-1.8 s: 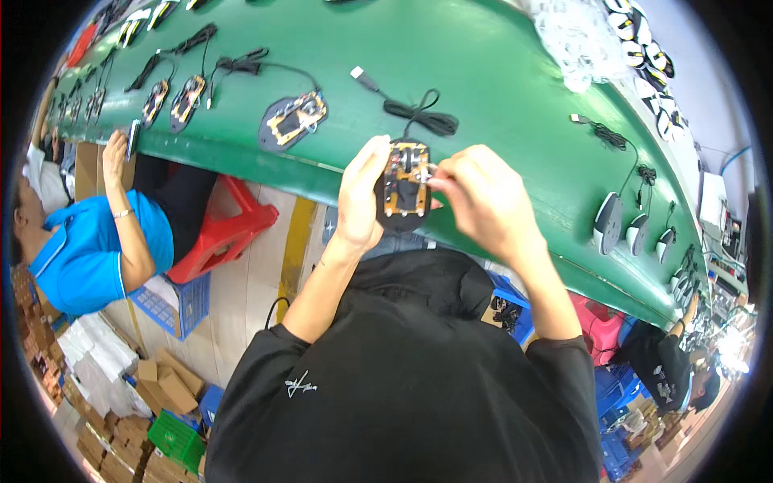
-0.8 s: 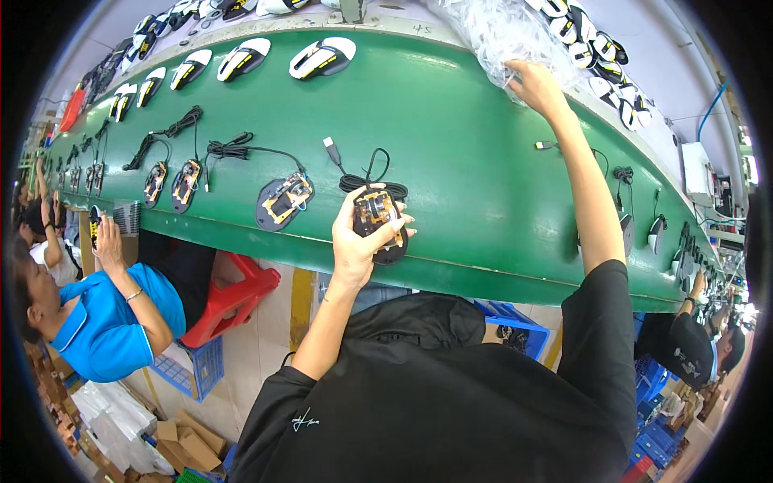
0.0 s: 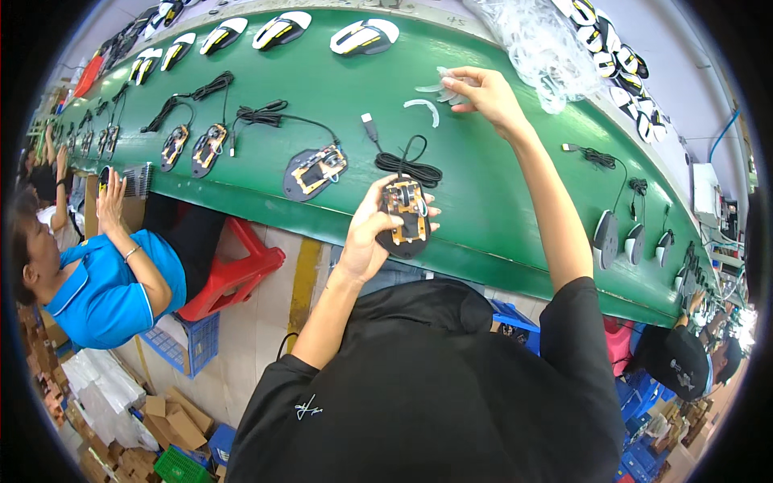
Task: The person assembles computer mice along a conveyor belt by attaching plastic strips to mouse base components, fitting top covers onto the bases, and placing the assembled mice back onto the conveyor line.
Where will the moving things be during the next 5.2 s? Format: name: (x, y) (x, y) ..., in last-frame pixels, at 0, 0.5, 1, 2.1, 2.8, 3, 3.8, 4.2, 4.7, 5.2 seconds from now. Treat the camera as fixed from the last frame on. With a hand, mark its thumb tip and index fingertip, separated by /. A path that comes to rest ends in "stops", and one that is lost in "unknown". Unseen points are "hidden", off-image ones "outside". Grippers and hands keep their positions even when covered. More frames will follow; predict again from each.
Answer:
black wired mouse base with circuit board: (403, 216) (399, 209) (394, 193) (401, 180) (363, 208) (356, 205) (363, 224) (394, 208) (580, 196) (560, 196)
black wired mouse base with circuit board: (314, 173) (314, 173) (314, 173) (314, 173) (314, 173) (314, 173) (314, 173) (314, 173) (321, 171) (348, 196)
white and black mouse top cover: (364, 37) (364, 37) (364, 37) (364, 37) (364, 37) (378, 38) (382, 195) (390, 224) (588, 193) (548, 204)
curved translucent plastic strip: (452, 87) (453, 96) (489, 118) (426, 219) (382, 246) (382, 243) hidden hidden hidden hidden
left hand: (400, 218)/(408, 178) (391, 201)/(402, 177) (388, 189)/(397, 167) (414, 217)/(375, 145) (356, 172)/(381, 152) (330, 151)/(378, 142) (368, 181)/(385, 138) (356, 222)/(382, 195) (327, 183)/(306, 148) (359, 187)/(360, 184)
right hand: (450, 82)/(445, 73) (467, 87)/(463, 78) (494, 117)/(498, 110) (434, 200)/(433, 196) (384, 58)/(361, 25) (386, 53)/(373, 22) (381, 223)/(426, 164) (397, 256)/(416, 196) (580, 195)/(604, 188) (339, 135)/(349, 135)

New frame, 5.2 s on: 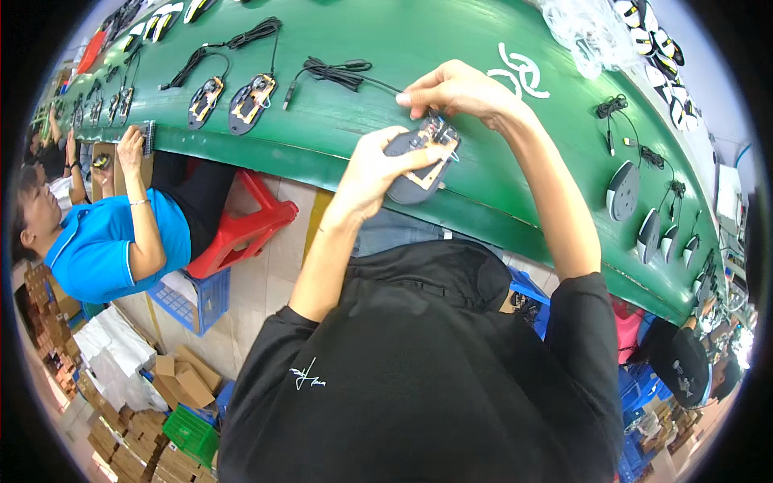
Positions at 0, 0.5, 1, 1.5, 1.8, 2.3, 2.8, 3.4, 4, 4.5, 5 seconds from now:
black wired mouse base with circuit board: (422, 161) (405, 180) (407, 186) (382, 168) (381, 153) (369, 136) (366, 129) (359, 118) (375, 116) (359, 133) (333, 156)
curved translucent plastic strip: (511, 77) (511, 77) (511, 77) (511, 77) (511, 77) (511, 77) (479, 88) (403, 153) (404, 162) (380, 178) (358, 200)
left hand: (438, 152)/(433, 148) (391, 141)/(429, 153) (400, 146)/(421, 165) (363, 127)/(394, 134) (370, 140)/(385, 135) (401, 130)/(387, 102) (386, 120)/(383, 98) (380, 103)/(371, 84) (389, 154)/(383, 112) (388, 128)/(384, 101) (366, 149)/(367, 118)
right hand: (412, 93)/(415, 93) (431, 132)/(438, 121) (431, 142)/(443, 134) (419, 166)/(430, 150) (401, 163)/(407, 166) (506, 91)/(507, 73) (493, 99)/(479, 75) (404, 155)/(419, 118) (417, 144)/(417, 153) (521, 84)/(551, 64) outside

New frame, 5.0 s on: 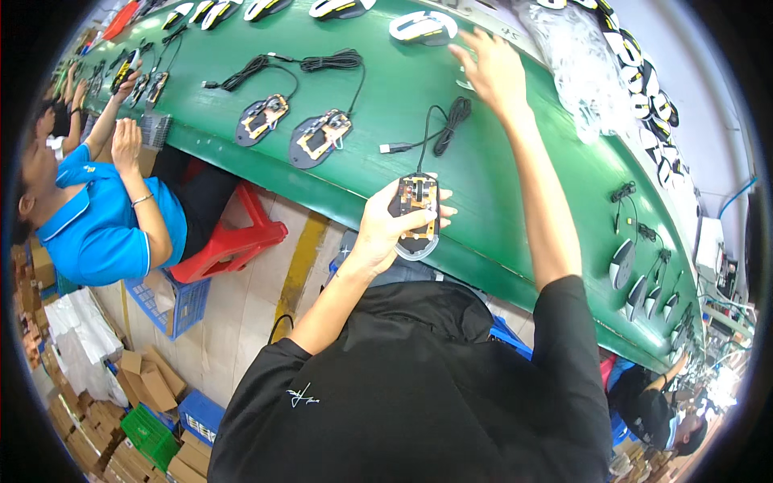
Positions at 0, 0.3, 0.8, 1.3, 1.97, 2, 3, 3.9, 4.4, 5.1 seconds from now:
black wired mouse base with circuit board: (417, 215) (403, 205) (412, 192) (416, 201) (615, 228) (616, 232) (593, 236) stops
black wired mouse base with circuit board: (320, 138) (320, 138) (320, 138) (320, 138) (334, 134) (331, 134) (390, 204) (400, 211) (393, 199) (366, 174)
white and black mouse top cover: (423, 28) (427, 26) (437, 180) (434, 181) (627, 227) (627, 230) (582, 241) stops
left hand: (435, 210)/(433, 178) (417, 194)/(424, 164) (406, 152)/(434, 140) (417, 171)/(441, 140) (368, 155)/(353, 122) (353, 154)/(337, 118) (381, 165)/(408, 178) (403, 184)/(411, 199) (382, 164)/(402, 180) (397, 174)/(384, 135)
right hand: (450, 51)/(456, 29) (441, 44)/(429, 6) (425, 202)/(438, 164) (443, 225)/(463, 187) (608, 246)/(623, 235) (613, 245)/(629, 237) (423, 170)/(423, 161) (440, 179)/(431, 176) (416, 164)/(426, 148) (407, 186)/(405, 182)

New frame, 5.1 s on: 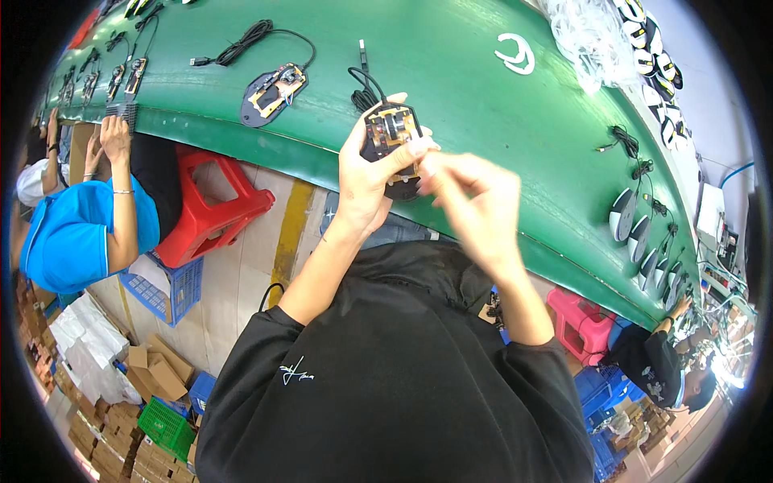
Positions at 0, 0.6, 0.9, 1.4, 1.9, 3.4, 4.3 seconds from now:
black wired mouse base with circuit board: (395, 147) (391, 143) (383, 129) (383, 123) (410, 108) (365, 138) (618, 204)
white and black mouse top cover: hidden hidden hidden hidden hidden (385, 113) (631, 209)
curved translucent plastic strip: (515, 69) (499, 64) (461, 130) (416, 161) (426, 157) hidden hidden
left hand: (428, 146)/(406, 100) (386, 128)/(403, 93) (357, 93)/(389, 73) (343, 95)/(371, 68) (410, 146)/(399, 103) (352, 88)/(377, 65) (310, 105)/(295, 78)
right hand: (440, 159)/(435, 154) (513, 54)/(519, 51) (479, 124)/(477, 113) (428, 154)/(429, 146) (441, 137)/(435, 139) (377, 149)/(396, 92) (619, 222)/(642, 215)

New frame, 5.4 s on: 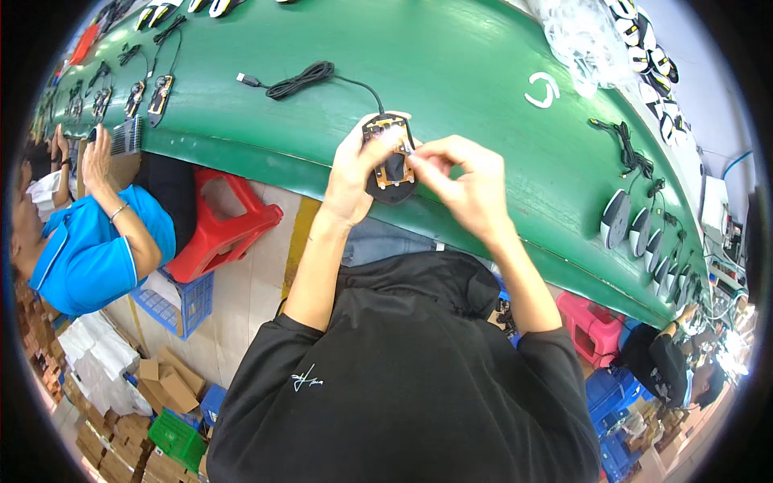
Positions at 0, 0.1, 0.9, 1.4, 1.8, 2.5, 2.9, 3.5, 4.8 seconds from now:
black wired mouse base with circuit board: (389, 158) (391, 145) (367, 132) (373, 119) (372, 150) (344, 159) (346, 157) (367, 169) (416, 165)
white and black mouse top cover: hidden hidden hidden hidden outside outside (404, 5) (385, 141) (409, 184)
curved translucent plastic strip: (553, 82) (553, 82) (400, 167) (402, 137) (384, 188) (331, 203) (326, 198) hidden hidden
left hand: (398, 135)/(403, 119) (410, 141)/(400, 117) (386, 116)/(365, 93) (398, 151)/(371, 113) (381, 141)/(385, 115) (364, 147)/(360, 114) (308, 118)/(366, 100) (364, 120)/(392, 86) (350, 194)/(396, 153)
right hand: (415, 163)/(416, 152) (409, 167)/(411, 155) (426, 158)/(426, 150) (421, 147)/(415, 145) (411, 168)/(408, 175) (327, 2)/outside (397, 15)/outside (397, 172)/(421, 122) (425, 220)/(434, 164)

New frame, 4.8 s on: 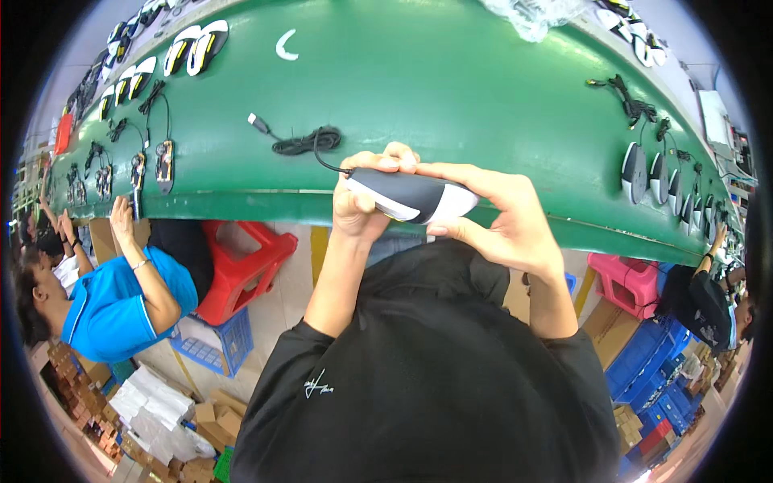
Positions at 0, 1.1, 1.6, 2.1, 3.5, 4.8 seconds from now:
black wired mouse base with circuit board: (411, 176) (607, 158) stops
black wired mouse base with circuit board: (165, 165) (165, 165) (173, 159) (230, 146) (307, 172) (322, 166)
white and black mouse top cover: (408, 197) (597, 167) stops
curved translucent plastic strip: (281, 46) (281, 46) (281, 46) (281, 46) (310, 31) (355, 197)
left hand: (356, 220)/(389, 168) (321, 133)/(322, 125) (185, 160)/(160, 146) (239, 133)/(239, 117) (329, 161)/(318, 128) (352, 154)/(318, 115)

